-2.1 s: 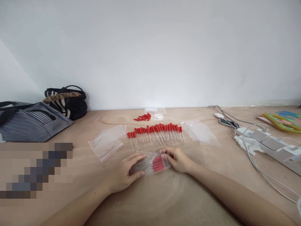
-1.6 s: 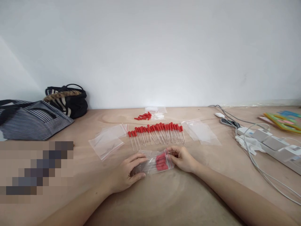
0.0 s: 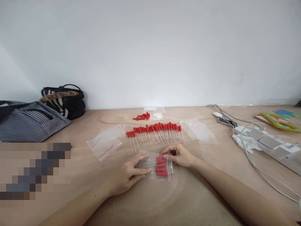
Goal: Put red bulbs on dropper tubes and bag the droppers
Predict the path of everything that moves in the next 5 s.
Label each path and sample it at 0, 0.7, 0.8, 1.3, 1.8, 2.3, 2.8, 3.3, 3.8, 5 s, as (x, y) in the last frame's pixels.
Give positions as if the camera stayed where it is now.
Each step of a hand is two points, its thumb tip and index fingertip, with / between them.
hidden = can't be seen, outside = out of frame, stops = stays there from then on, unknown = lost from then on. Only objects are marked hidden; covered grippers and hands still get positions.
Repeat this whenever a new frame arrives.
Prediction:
clear zip bag of droppers: (155, 166) (155, 166) (154, 165) (155, 166) (155, 166) (155, 166) (154, 166) (151, 171) (152, 156) (152, 148)
left hand: (142, 174)/(152, 171) (143, 175)/(153, 172) (143, 175)/(153, 172) (143, 177)/(154, 172) (143, 177)/(154, 173) (142, 177)/(153, 174) (142, 175)/(153, 175) (136, 162)/(136, 156) (144, 140)/(148, 135) (146, 160)/(153, 160)
right hand: (163, 157)/(162, 157) (162, 158)/(160, 151) (162, 158)/(159, 152) (165, 158)/(160, 157) (170, 157)/(168, 159) (169, 162)/(168, 163) (174, 158)/(166, 157) (170, 162)/(166, 167) (169, 162)/(164, 162) (164, 158)/(166, 160)

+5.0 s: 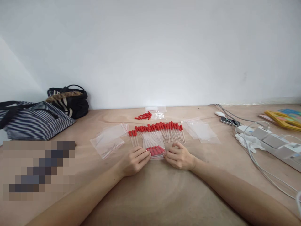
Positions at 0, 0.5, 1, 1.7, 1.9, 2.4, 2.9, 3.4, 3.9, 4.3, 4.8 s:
clear zip bag of droppers: (153, 147) (153, 146) (153, 145) (152, 144) (153, 144) (154, 145) (153, 145) (151, 151) (117, 131) (113, 131) (113, 131)
clear zip bag: (107, 144) (107, 144) (107, 144) (107, 144) (107, 144) (107, 144) (107, 144) (107, 144) (107, 144) (110, 146) (107, 164)
left hand: (148, 159)/(154, 159) (152, 157)/(154, 158) (148, 155)/(151, 155) (148, 155)/(151, 156) (151, 155)/(154, 156) (150, 156)/(154, 156) (148, 155)/(151, 156) (144, 149)/(152, 145) (109, 128)/(113, 124) (113, 142)/(116, 137) (121, 162)/(113, 172)
right hand: (165, 157)/(167, 159) (161, 156)/(163, 158) (160, 153)/(161, 156) (158, 152)/(159, 155) (158, 154)/(160, 156) (158, 155)/(158, 156) (161, 154)/(160, 154) (166, 151)/(164, 153) (167, 149)/(164, 150) stops

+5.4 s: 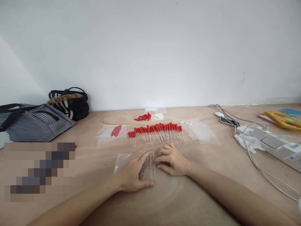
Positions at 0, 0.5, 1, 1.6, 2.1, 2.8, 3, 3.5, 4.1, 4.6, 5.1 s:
clear zip bag: (135, 166) (138, 164) (138, 164) (144, 162) stops
pair of red-bulb droppers: hidden hidden hidden (180, 133) (181, 133) (181, 132) (181, 134) (178, 140) (171, 148) (177, 147) (176, 148)
left hand: (153, 185)/(153, 153) (158, 179)/(155, 149) (158, 179)/(155, 149) (152, 174)/(154, 151) stops
right hand: (158, 167)/(154, 164) (162, 166)/(159, 163) (161, 182)/(153, 171) (169, 177)/(158, 161) (179, 132)/(181, 128) (178, 133)/(182, 131) unknown

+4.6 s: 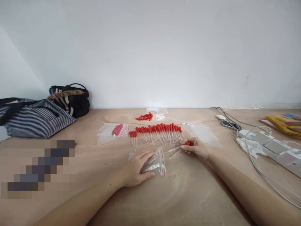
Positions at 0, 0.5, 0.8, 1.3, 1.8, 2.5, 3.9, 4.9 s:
pair of red-bulb droppers: (179, 149) (179, 150) (169, 153) (161, 161) (153, 165) (150, 164) (150, 161) (150, 160)
red-bulb dropper: hidden hidden hidden (182, 134) (182, 134) (182, 134) (184, 136) (172, 151)
right hand: (181, 148)/(183, 146) (180, 149)/(181, 148) (172, 154)/(172, 151) (169, 169)/(164, 154) (162, 169)/(157, 164) (159, 165)/(153, 165) (184, 135)/(185, 133) (173, 144)/(172, 144)

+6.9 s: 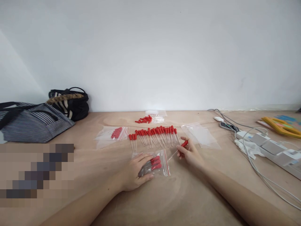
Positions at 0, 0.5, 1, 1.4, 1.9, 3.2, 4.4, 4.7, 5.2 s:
red-bulb dropper: (179, 150) (162, 165) (151, 168) (152, 170) (152, 170) hidden hidden hidden hidden
red-bulb dropper: (177, 136) (177, 136) (177, 136) (177, 136) hidden (176, 156) (169, 164) (157, 167) hidden
left hand: (152, 177)/(154, 158) (151, 175)/(154, 156) (152, 174)/(154, 156) (149, 175)/(152, 156) (149, 175)/(154, 159) (149, 175)/(154, 159) (149, 176)/(153, 158) (149, 178)/(152, 157) (138, 187)/(145, 160)
right hand: (177, 144)/(180, 138) (169, 164)/(169, 158) (161, 168)/(165, 161) (177, 132)/(178, 130) unknown

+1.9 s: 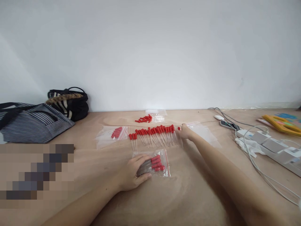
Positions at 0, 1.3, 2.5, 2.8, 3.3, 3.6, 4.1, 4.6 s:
red-bulb dropper: hidden (177, 155) (169, 163) (158, 166) hidden hidden hidden hidden
left hand: (149, 175)/(154, 159) (150, 174)/(154, 158) (150, 175)/(153, 157) (149, 177)/(152, 157) (139, 186)/(145, 159) (139, 186)/(146, 159) (140, 186)/(148, 161) (140, 186)/(147, 161)

